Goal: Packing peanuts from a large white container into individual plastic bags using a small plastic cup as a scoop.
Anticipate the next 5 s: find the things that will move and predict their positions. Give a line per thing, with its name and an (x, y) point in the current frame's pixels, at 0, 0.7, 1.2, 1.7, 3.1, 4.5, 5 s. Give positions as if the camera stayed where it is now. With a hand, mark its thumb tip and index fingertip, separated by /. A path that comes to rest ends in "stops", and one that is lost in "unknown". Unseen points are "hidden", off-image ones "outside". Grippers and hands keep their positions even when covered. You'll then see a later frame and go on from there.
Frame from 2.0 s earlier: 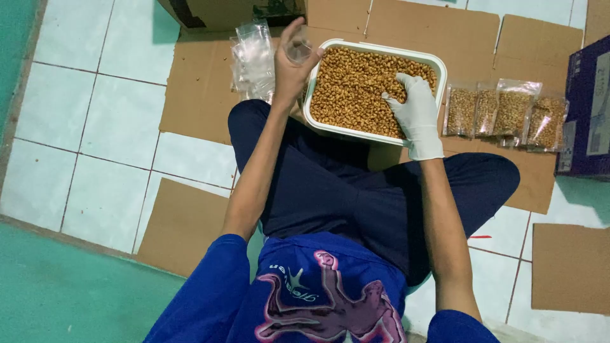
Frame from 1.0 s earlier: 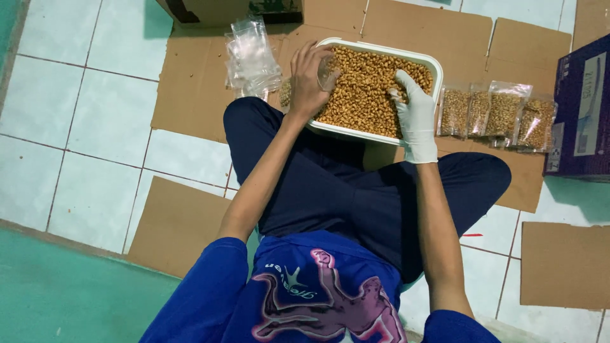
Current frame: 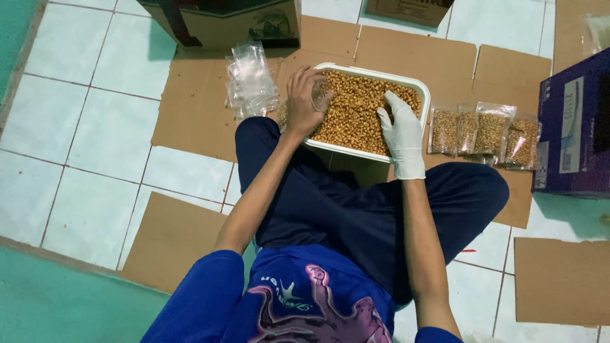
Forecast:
right hand: (379, 108)/(387, 91) (377, 111)/(386, 91) (373, 113)/(380, 93) (378, 114)/(377, 105) (369, 107)/(366, 101) (333, 81)/(333, 71) (333, 81)/(331, 68)

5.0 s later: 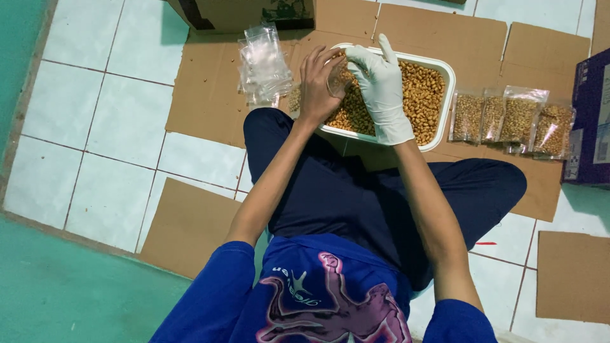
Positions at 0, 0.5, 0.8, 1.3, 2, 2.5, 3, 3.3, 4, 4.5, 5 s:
right hand: (350, 63)/(349, 49) (349, 61)/(346, 49) (348, 62)/(346, 48) (351, 62)/(345, 47) (355, 69)/(346, 44) (365, 75)/(358, 57) (395, 100)/(418, 74) (395, 100)/(420, 73) (393, 99)/(422, 72) (394, 99)/(419, 71) (391, 98)/(408, 72)

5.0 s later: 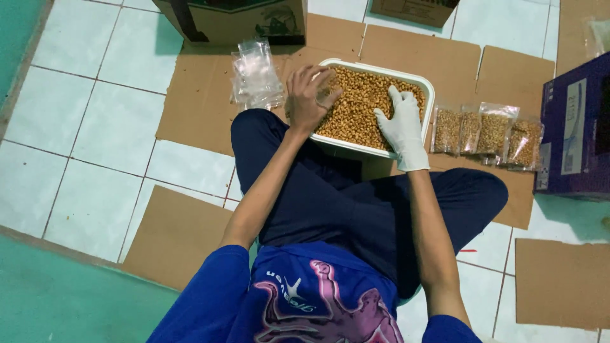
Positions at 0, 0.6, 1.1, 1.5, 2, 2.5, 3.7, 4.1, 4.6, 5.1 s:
left hand: (343, 90)/(333, 72) (344, 93)/(316, 56) (343, 91)/(333, 72) stops
right hand: (376, 110)/(392, 86) (375, 107)/(379, 94) (383, 98)/(380, 94) (385, 101)/(385, 85) (377, 106)/(372, 98) (382, 103)/(378, 95) (337, 79)/(335, 69) stops

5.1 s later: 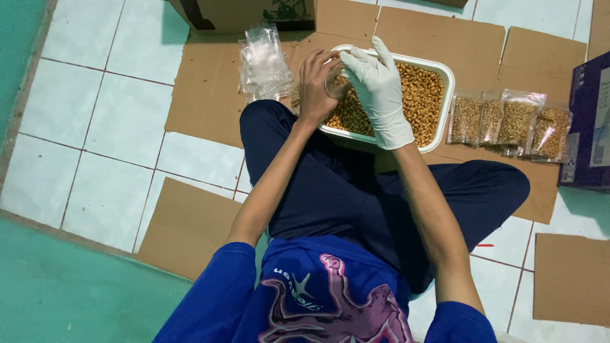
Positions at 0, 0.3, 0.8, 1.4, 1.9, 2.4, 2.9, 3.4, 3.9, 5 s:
right hand: (346, 65)/(343, 55) (346, 65)/(343, 54) (348, 63)/(342, 51) (341, 66)/(341, 50) (336, 69)/(342, 49) (336, 68)/(342, 48) (348, 68)/(348, 46) (354, 96)/(354, 88) (386, 92)/(381, 86) (396, 85)/(401, 78)

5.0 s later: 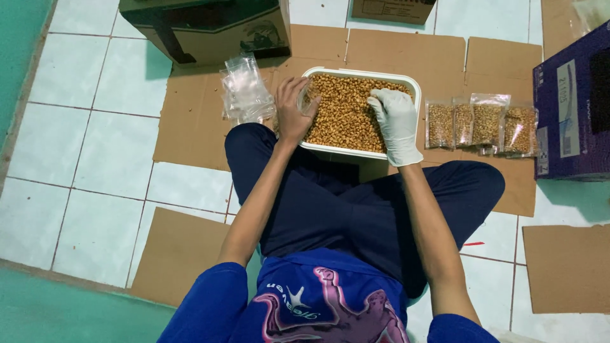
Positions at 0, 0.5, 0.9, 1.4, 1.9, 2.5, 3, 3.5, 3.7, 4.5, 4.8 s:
left hand: (320, 95)/(310, 79) (320, 95)/(310, 78) (320, 95)/(310, 78) (323, 98)/(311, 80) (328, 96)/(315, 79) (334, 98)/(324, 82) stops
right hand: (368, 99)/(372, 92) (365, 103)/(369, 97) (368, 103)/(371, 99) (372, 97)/(376, 94) (374, 96)/(378, 91) (374, 97)/(376, 93) (362, 80)/(364, 75) (324, 77)/(329, 69) stops

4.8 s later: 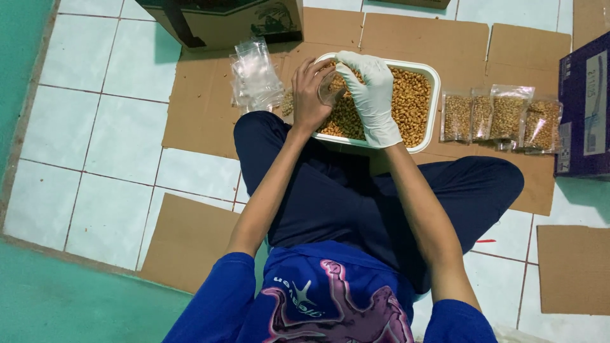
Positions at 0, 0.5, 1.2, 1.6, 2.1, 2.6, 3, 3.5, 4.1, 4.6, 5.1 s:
small clear plastic cup: (330, 89) (329, 89) (330, 88) (327, 87) (299, 66) (292, 54) (289, 59) (281, 57) (323, 86) (328, 89) (329, 89)
left hand: (346, 88)/(335, 67) (346, 88)/(335, 68) (343, 87)/(335, 67) (346, 87)/(335, 67) (321, 57)/(313, 62) (313, 52)/(293, 29) (315, 58)/(305, 45) (302, 52)/(293, 35) (344, 86)/(331, 67) (348, 92)/(337, 71) (348, 93)/(335, 72)
right hand: (338, 65)/(340, 54) (338, 67)/(335, 54) (344, 70)/(341, 53) (386, 98)/(410, 69) (374, 104)/(401, 73) (376, 104)/(390, 80) (381, 105)/(387, 85) (383, 103)/(387, 88) (387, 94)/(386, 79) (392, 89)/(386, 76) (375, 100)/(375, 83)

